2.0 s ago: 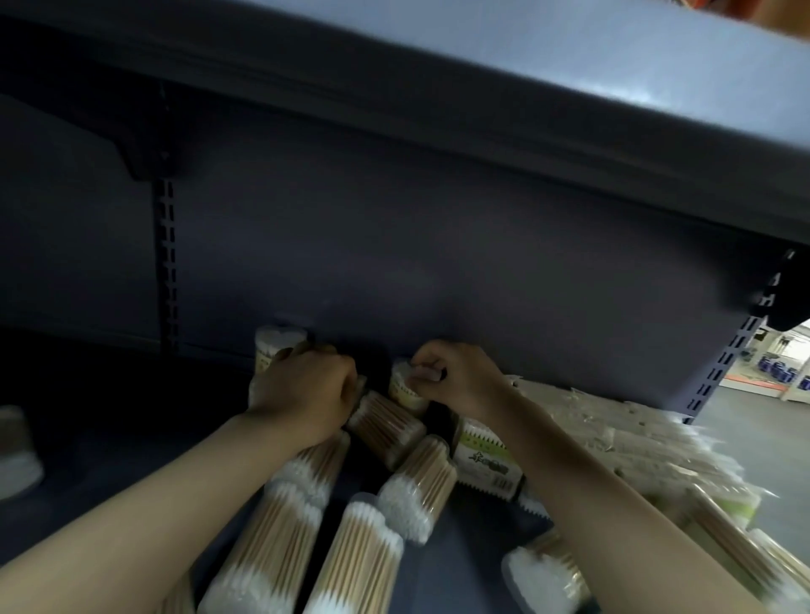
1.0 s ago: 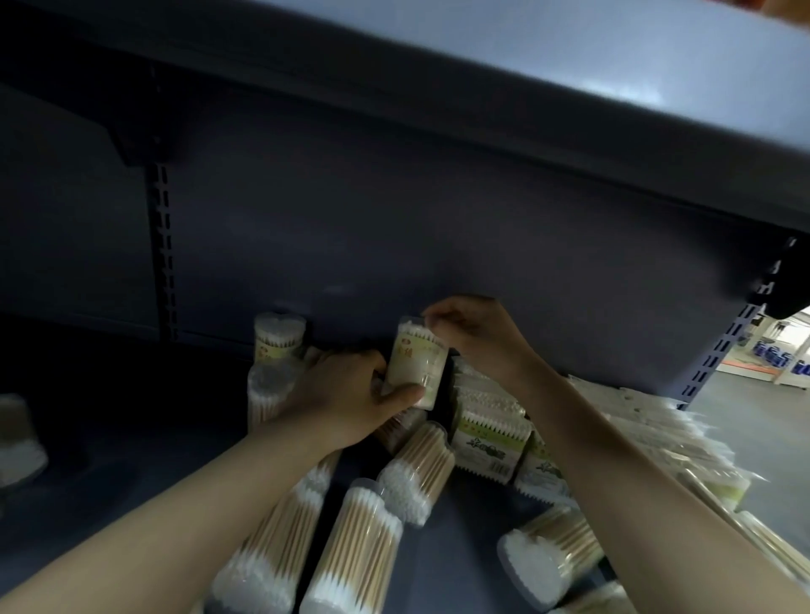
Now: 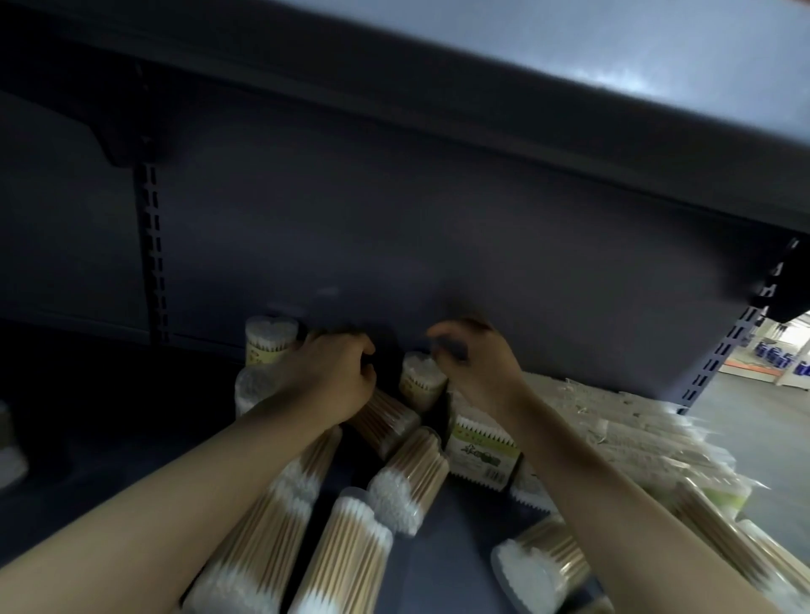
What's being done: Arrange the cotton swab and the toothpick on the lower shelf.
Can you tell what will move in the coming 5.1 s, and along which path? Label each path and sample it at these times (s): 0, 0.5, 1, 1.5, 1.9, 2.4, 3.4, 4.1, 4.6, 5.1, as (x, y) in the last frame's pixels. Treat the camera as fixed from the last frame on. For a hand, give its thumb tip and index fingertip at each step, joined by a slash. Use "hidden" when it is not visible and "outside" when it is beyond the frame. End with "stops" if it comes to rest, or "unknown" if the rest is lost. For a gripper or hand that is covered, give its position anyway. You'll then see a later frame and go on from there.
heart-shaped cotton swab container: (385, 422) (385, 422) (385, 422) (385, 422) (385, 422) (361, 422) (373, 397) (400, 388) (417, 378) (421, 392)
left hand: (370, 357)/(374, 336) (437, 372)/(425, 365) (436, 362)/(428, 351) (387, 375)/(388, 356) (343, 396)/(336, 373) (310, 407)/(304, 417) (367, 398)/(366, 317) (392, 376)/(383, 330) (411, 394)/(398, 349) (444, 425)/(423, 365)
right hand: (435, 346)/(429, 330) (486, 363)/(467, 351) (480, 372)/(463, 360) (469, 362)/(452, 349) (395, 399)/(407, 403) (381, 397)/(380, 382) (393, 365)/(390, 356) (451, 370)/(430, 336) (449, 367)/(446, 321) (428, 335)/(424, 343)

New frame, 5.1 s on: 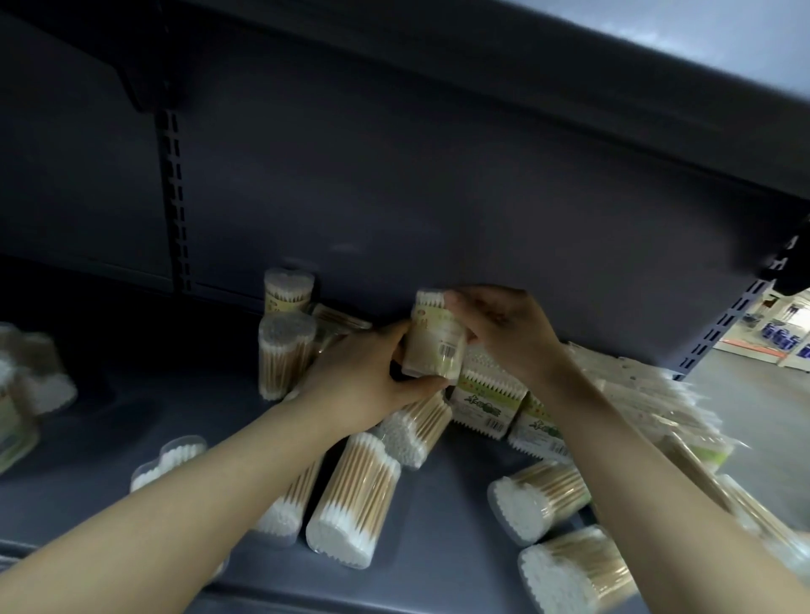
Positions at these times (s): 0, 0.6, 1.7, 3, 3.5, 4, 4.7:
heart-shaped cotton swab container: (435, 337) (417, 328) (436, 342) (429, 358) stops
heart-shaped cotton swab container: (415, 430) (415, 430) (415, 430) (415, 430) (434, 449) (452, 473) (475, 436)
left hand: (453, 373)/(434, 319) (433, 354)/(405, 305) (444, 341)/(432, 321) (360, 339)/(370, 321) (376, 358)/(388, 344) (381, 365)/(393, 350) (400, 383)/(409, 359)
right hand: (442, 290)/(436, 299) (428, 306)/(433, 296) (491, 322)/(481, 315) (441, 396)/(406, 384) (440, 432)/(415, 412) (437, 487)/(429, 443) (471, 421)/(475, 394)

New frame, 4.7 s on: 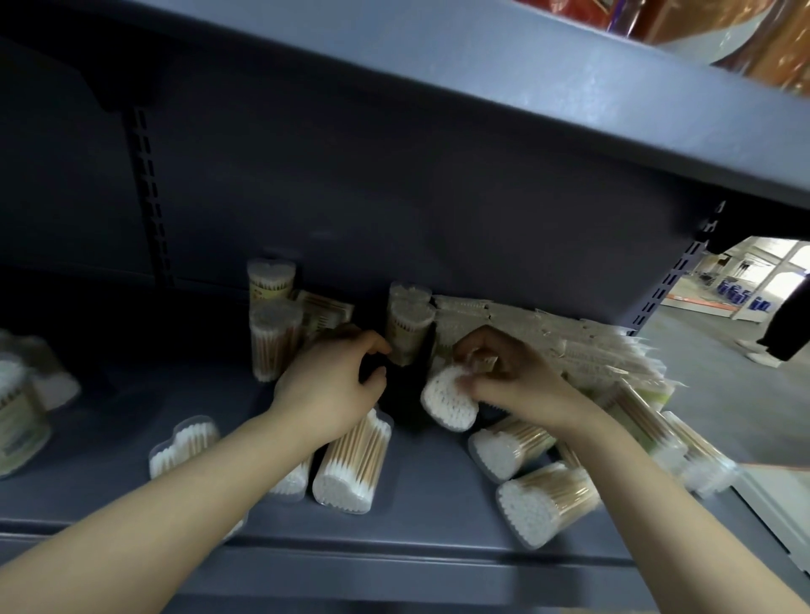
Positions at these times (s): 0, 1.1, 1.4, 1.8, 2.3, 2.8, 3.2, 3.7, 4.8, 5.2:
heart-shaped cotton swab container: (453, 394) (453, 376) (462, 339) (448, 328) (433, 326) (430, 327) (425, 328) (427, 335) (433, 348) (435, 357)
left hand: (385, 354)/(391, 333) (371, 353)/(377, 330) (414, 374)/(408, 338) (440, 361)/(412, 328) (444, 355)/(418, 311) (421, 355)/(401, 324) (410, 360)/(396, 346) (431, 376)/(400, 336) (446, 389)/(416, 335) (443, 386)/(413, 338)
right hand: (449, 382)/(452, 359) (445, 369)/(444, 338) (471, 319)/(459, 313) (462, 301)/(456, 297) (466, 297)/(456, 305) (456, 304)/(457, 300) (448, 307)/(441, 296) (458, 308)/(442, 295) (462, 315)/(444, 305) (475, 317)/(456, 306)

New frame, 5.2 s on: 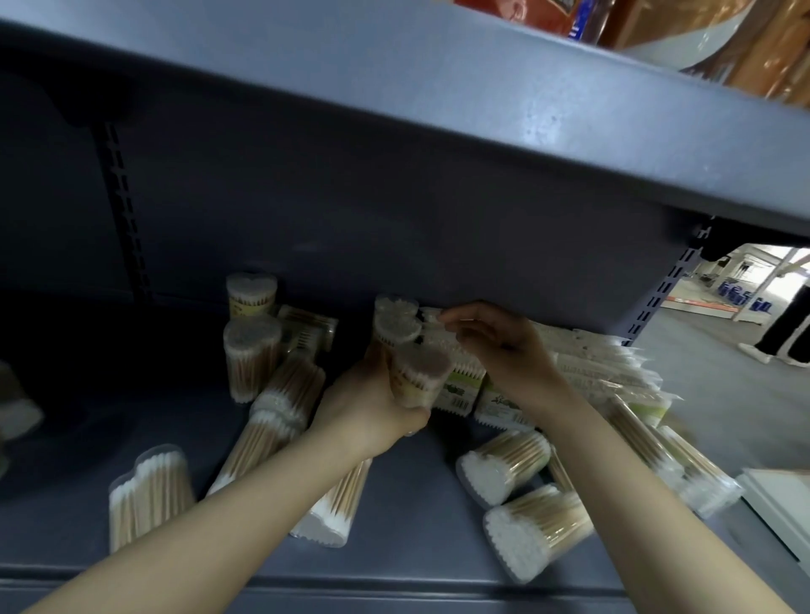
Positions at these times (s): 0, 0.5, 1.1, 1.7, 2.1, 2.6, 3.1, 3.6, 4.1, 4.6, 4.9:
heart-shaped cotton swab container: (419, 375) (405, 380) (406, 370) (404, 368) (394, 369) stops
heart-shaped cotton swab container: (334, 501) (334, 501) (334, 501) (334, 501) (334, 501) (334, 501) (323, 490) (342, 487) (393, 477) (423, 472) (425, 444)
left hand: (427, 405)/(396, 354) (417, 394)/(403, 321) (409, 368)/(412, 315) (411, 382)/(404, 303) (329, 392)/(343, 354) (262, 405)/(279, 389) (223, 425)/(248, 411) (230, 424)/(251, 413) (253, 420)/(270, 412) (284, 415)/(304, 399) (319, 416)/(333, 391)
right hand: (459, 333)/(437, 323) (472, 342)/(447, 322) (466, 372)/(428, 324) (463, 378)/(429, 323) (434, 381)/(413, 352) (347, 456)/(336, 397) (307, 477)/(329, 399) (327, 459)/(342, 418) (359, 428)/(372, 402) (394, 431)/(406, 414) (412, 413)/(413, 372)

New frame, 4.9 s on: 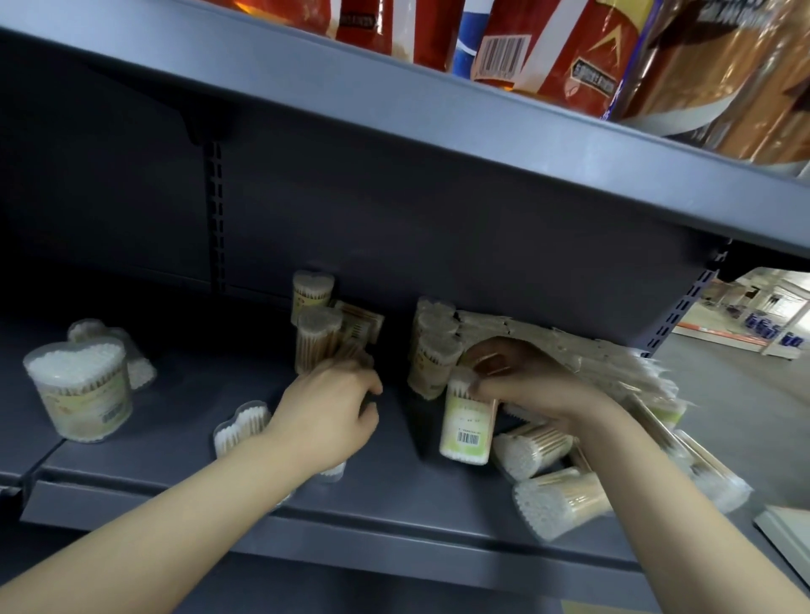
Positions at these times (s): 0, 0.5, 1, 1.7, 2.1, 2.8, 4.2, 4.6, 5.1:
heart-shaped cotton swab container: (468, 417) (448, 371) (430, 355) (424, 362) (429, 362) (442, 391) (433, 395) stops
left hand: (380, 388)/(389, 371) (448, 423)/(413, 399) (444, 401)/(407, 374) (449, 406)/(409, 375) (442, 393)/(419, 368) (450, 410)/(427, 343) (379, 371)/(380, 322) (292, 366)/(310, 344) (261, 378)/(280, 362)
right hand: (459, 390)/(458, 358) (472, 361)/(456, 318) (458, 339)/(453, 313) (438, 331)/(436, 318) (454, 337)/(451, 324) (507, 343)/(489, 328) (476, 319)/(456, 296) (394, 337)/(376, 321) (356, 409)/(307, 398)

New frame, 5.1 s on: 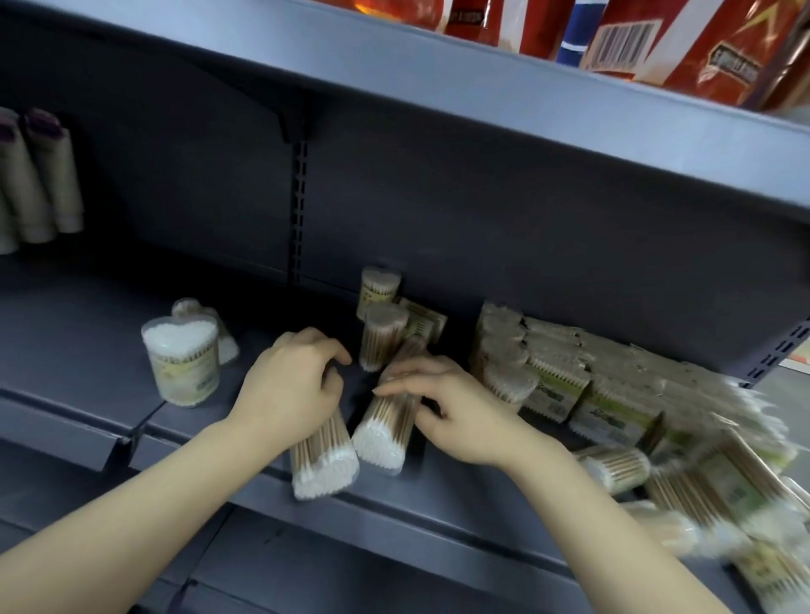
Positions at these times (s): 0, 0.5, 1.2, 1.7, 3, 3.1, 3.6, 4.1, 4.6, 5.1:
heart-shaped cotton swab container: (323, 453) (323, 453) (310, 448) (330, 364) (508, 386) (510, 387) (503, 373) (502, 363) (492, 351) (497, 342)
left hand: (331, 365)/(348, 352) (273, 374)/(295, 360) (250, 374)/(274, 360) (289, 353)/(274, 390) (503, 405)/(498, 381) (501, 407)/(498, 392) (492, 400)/(480, 368) (477, 377)/(480, 343) (464, 358)/(478, 318) (468, 299)/(483, 295)
right hand: (418, 406)/(372, 389) (339, 442)/(309, 371) (310, 464)/(301, 377) (339, 393)/(339, 296) (513, 397)/(527, 333) (531, 375)/(526, 341) (542, 364)/(538, 350) (536, 345)/(523, 345) (505, 370)/(516, 350) (497, 390)/(528, 356)

